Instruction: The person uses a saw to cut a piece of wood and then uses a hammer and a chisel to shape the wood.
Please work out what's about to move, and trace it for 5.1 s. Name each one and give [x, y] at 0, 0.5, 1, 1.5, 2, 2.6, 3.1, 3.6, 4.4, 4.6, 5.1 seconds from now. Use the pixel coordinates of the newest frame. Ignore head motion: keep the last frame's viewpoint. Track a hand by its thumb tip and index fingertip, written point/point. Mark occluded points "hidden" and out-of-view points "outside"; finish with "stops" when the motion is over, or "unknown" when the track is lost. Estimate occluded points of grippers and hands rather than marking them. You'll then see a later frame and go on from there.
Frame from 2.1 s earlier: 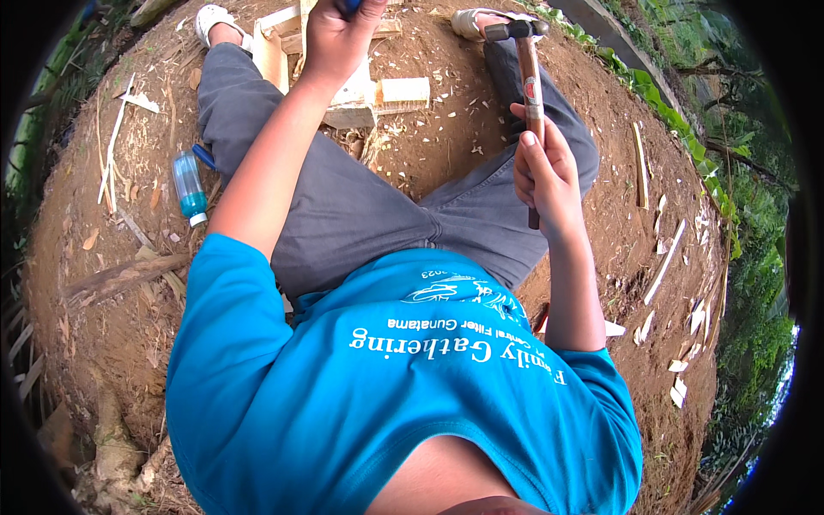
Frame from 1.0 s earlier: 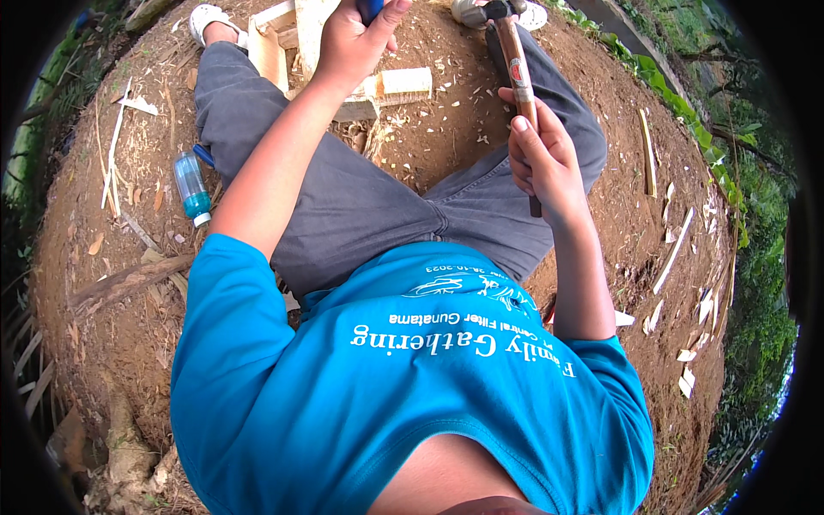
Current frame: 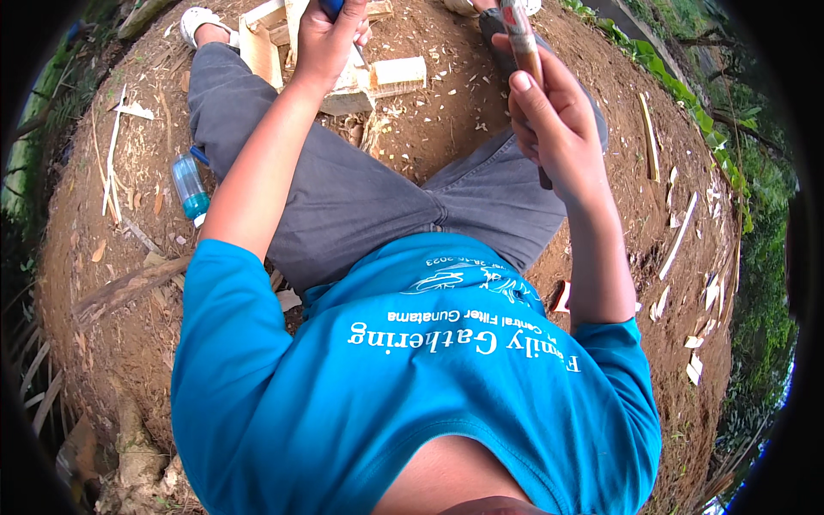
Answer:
wooden-handled hammer: [516, 26] outside outside [499, 22] [506, 28] [459, 19] outside [651, 84] [650, 122] [650, 130] hidden
blue-handled chisel: [335, 10] [367, 7] outside [289, 22] [333, 11] [327, 0] outside outside [277, 35] [376, 31] outside
left hand: outside/[355, 8] [400, 7]/[386, 21] outside/[345, 2] [300, 2]/[306, 15] outside/[358, 14] outside outside outside [306, 25]/[310, 27] [403, 38]/[385, 32] [488, 8]/outside
right hand: [516, 74]/[493, 47] outside [505, 39]/[476, 8] [509, 75]/[479, 51] [514, 84]/[487, 54] [475, 101]/[451, 56] outside [619, 94]/[616, 104] [565, 150]/[561, 153] [619, 160]/[618, 154] outside

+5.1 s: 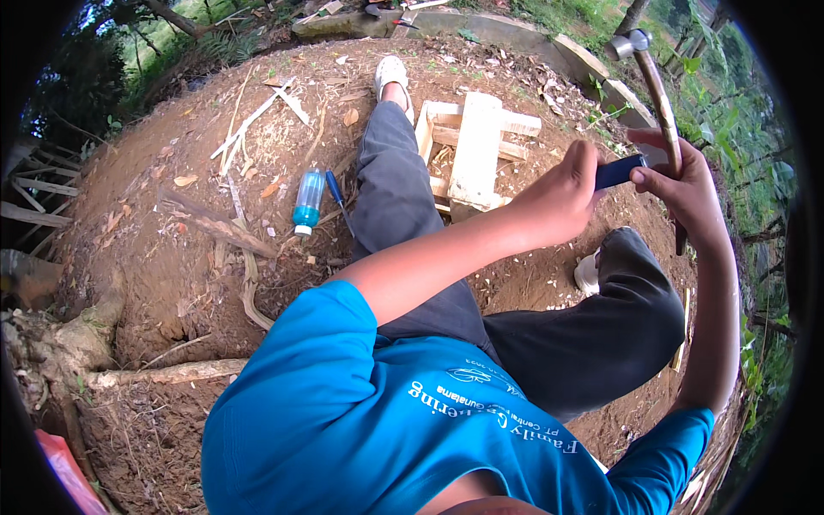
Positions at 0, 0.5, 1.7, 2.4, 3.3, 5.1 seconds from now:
wooden-handled hammer: [666, 118] [644, 225] [573, 153] hidden [648, 239] [647, 239]
blue-handled chisel: [614, 173] [577, 171] [545, 163] [542, 166] hidden [527, 165]
left hand: [601, 193]/[592, 165] [336, 248]/[349, 251] [548, 188]/[546, 176] [556, 182]/[557, 159] [548, 158]/[546, 139] [550, 162]/[546, 145]
right hand: [631, 176]/[635, 143] [599, 173]/[601, 157] [566, 169]/[569, 161] [564, 165]/[569, 155] [610, 159]/[610, 156] [605, 160]/[606, 155]

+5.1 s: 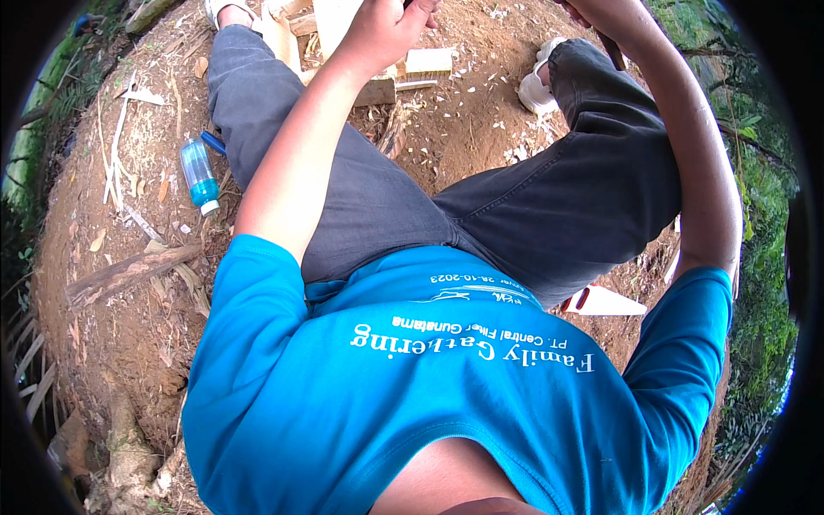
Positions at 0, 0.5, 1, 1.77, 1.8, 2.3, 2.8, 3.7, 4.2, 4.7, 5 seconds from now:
wooden-handled hammer: [613, 51] outside hidden [580, 7] outside outside outside [563, 3] [559, 4] outside outside
blue-handled chisel: [408, 4] outside outside outside outside outside outside outside outside outside outside
left hand: outside outside [452, 3]/outside [473, 15]/[463, 4] [472, 17]/[463, 5] [447, 1]/outside outside outside [476, 14]/[466, 2] outside outside
right hand: outside outside outside [592, 35]/[571, 34] [609, 29]/[584, 24] [602, 19]/[566, 10] [593, 6]/outside [586, 22]/[564, 22] [586, 25]/[562, 24] [577, 22]/[549, 18] [583, 7]/[552, 3]

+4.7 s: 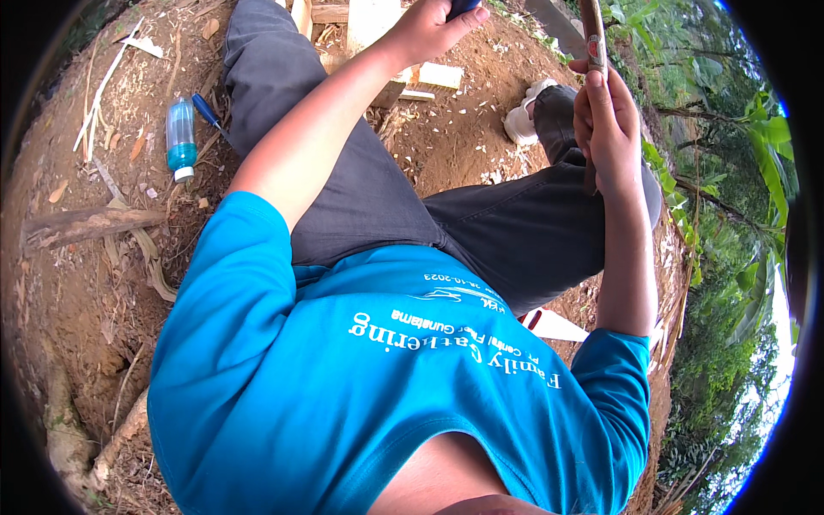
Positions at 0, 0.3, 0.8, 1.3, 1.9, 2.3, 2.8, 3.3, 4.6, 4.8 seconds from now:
wooden-handled hammer: [596, 50] [603, 41] [600, 32] [620, 14] [616, 16] [585, 31] [605, 35] [616, 40] [605, 29] [590, 11]
blue-handled chisel: [461, 8] [460, 7] [466, 14] [449, 15] outside [481, 6] [482, 6] [476, 3] outside outside
left hand: [487, 10]/[475, 7] [483, 9]/[473, 4] [485, 14]/[477, 4] [480, 7]/[469, 2] [487, 18]/[476, 13] [498, 26]/[488, 15] [500, 25]/[491, 15] [488, 18]/[484, 7] outside outside
right hand: [593, 72]/[569, 64] [604, 63]/[577, 54] [592, 57]/[570, 47] [616, 35]/[588, 21] [593, 48]/[573, 40] [595, 58]/[576, 56] [602, 62]/[581, 59] [598, 65]/[577, 60] [593, 51]/[573, 55] [579, 42]/[558, 43]

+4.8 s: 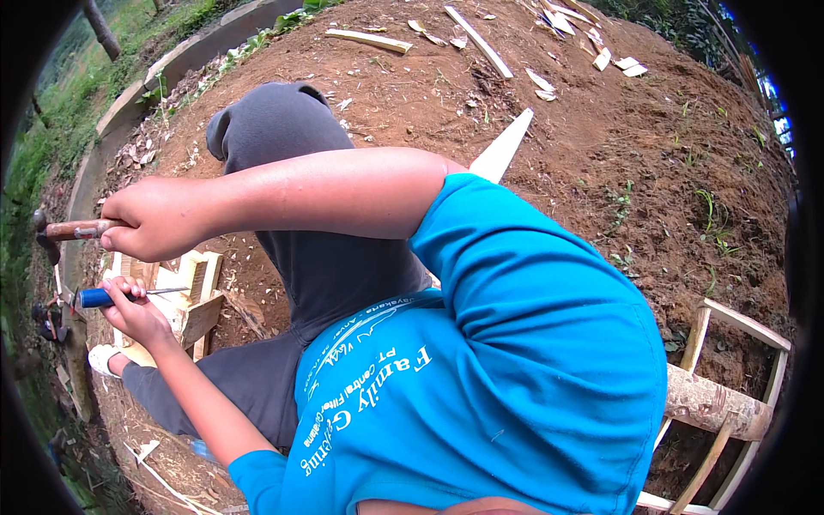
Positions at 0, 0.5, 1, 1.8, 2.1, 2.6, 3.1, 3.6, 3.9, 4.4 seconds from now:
wooden-handled hammer: [85, 230] [99, 218] [229, 222] [130, 219] [129, 229] [229, 236] [234, 235] [143, 240] [115, 233] [122, 210]
blue-handled chisel: [106, 297] [127, 284] [145, 288] hidden hidden hidden hidden [138, 275] [141, 272] [145, 269]
left hand: [103, 279]/[114, 284] [118, 275]/[121, 266] [120, 269]/[128, 269] [118, 279]/[129, 278] [120, 282]/[129, 280] [135, 276]/[145, 281] [136, 275]/[144, 277] [149, 263]/[150, 265] [152, 259]/[150, 257] [159, 258]/[158, 252]
right hand: [109, 246]/[123, 238] [126, 241]/[125, 234] [124, 210]/[128, 206] [124, 232]/[126, 227] [122, 239]/[125, 235] [123, 236]/[128, 230] [124, 236]/[129, 230] [163, 265]/[147, 244] [137, 263]/[121, 247] [145, 241]/[132, 228]

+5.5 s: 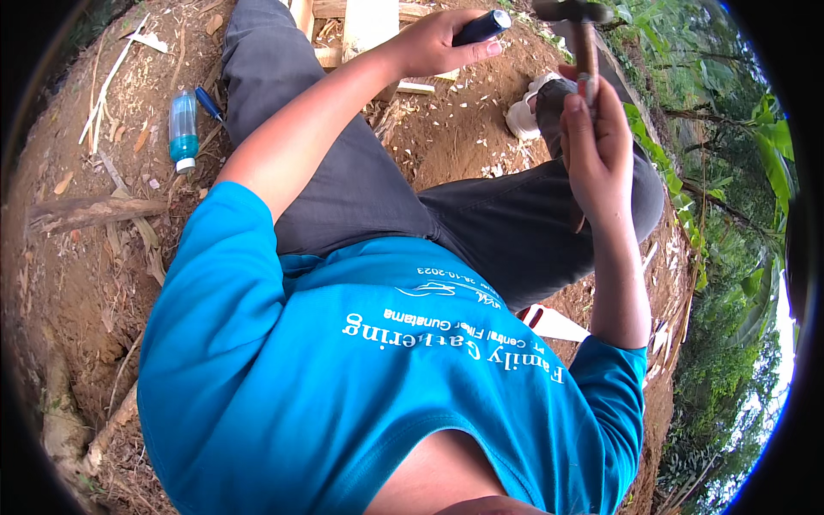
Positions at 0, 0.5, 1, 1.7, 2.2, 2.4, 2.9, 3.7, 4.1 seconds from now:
wooden-handled hammer: [587, 80] [600, 81] [561, 81] [572, 84] [563, 83] [560, 85] [553, 86] [545, 87] [544, 90]
blue-handled chisel: [476, 30] [475, 28] [473, 28] [433, 18] [427, 19] [424, 24] [424, 38] [407, 20] [425, 50]
left hand: [501, 48]/[492, 44] [494, 46]/[486, 36] [493, 47]/[485, 37] [450, 18]/[441, 28] [457, 19]/[446, 30] [453, 26]/[441, 37] outside/[430, 15] [444, 13]/[433, 23] outside/[426, 17]
right hand: [572, 95]/[560, 74] [567, 92]/[556, 75] [559, 92]/[548, 78] [554, 92]/[539, 74] [551, 91]/[531, 70] [548, 89]/[530, 73] [539, 88]/[521, 75] [531, 92]/[513, 79] [532, 93]/[514, 79]

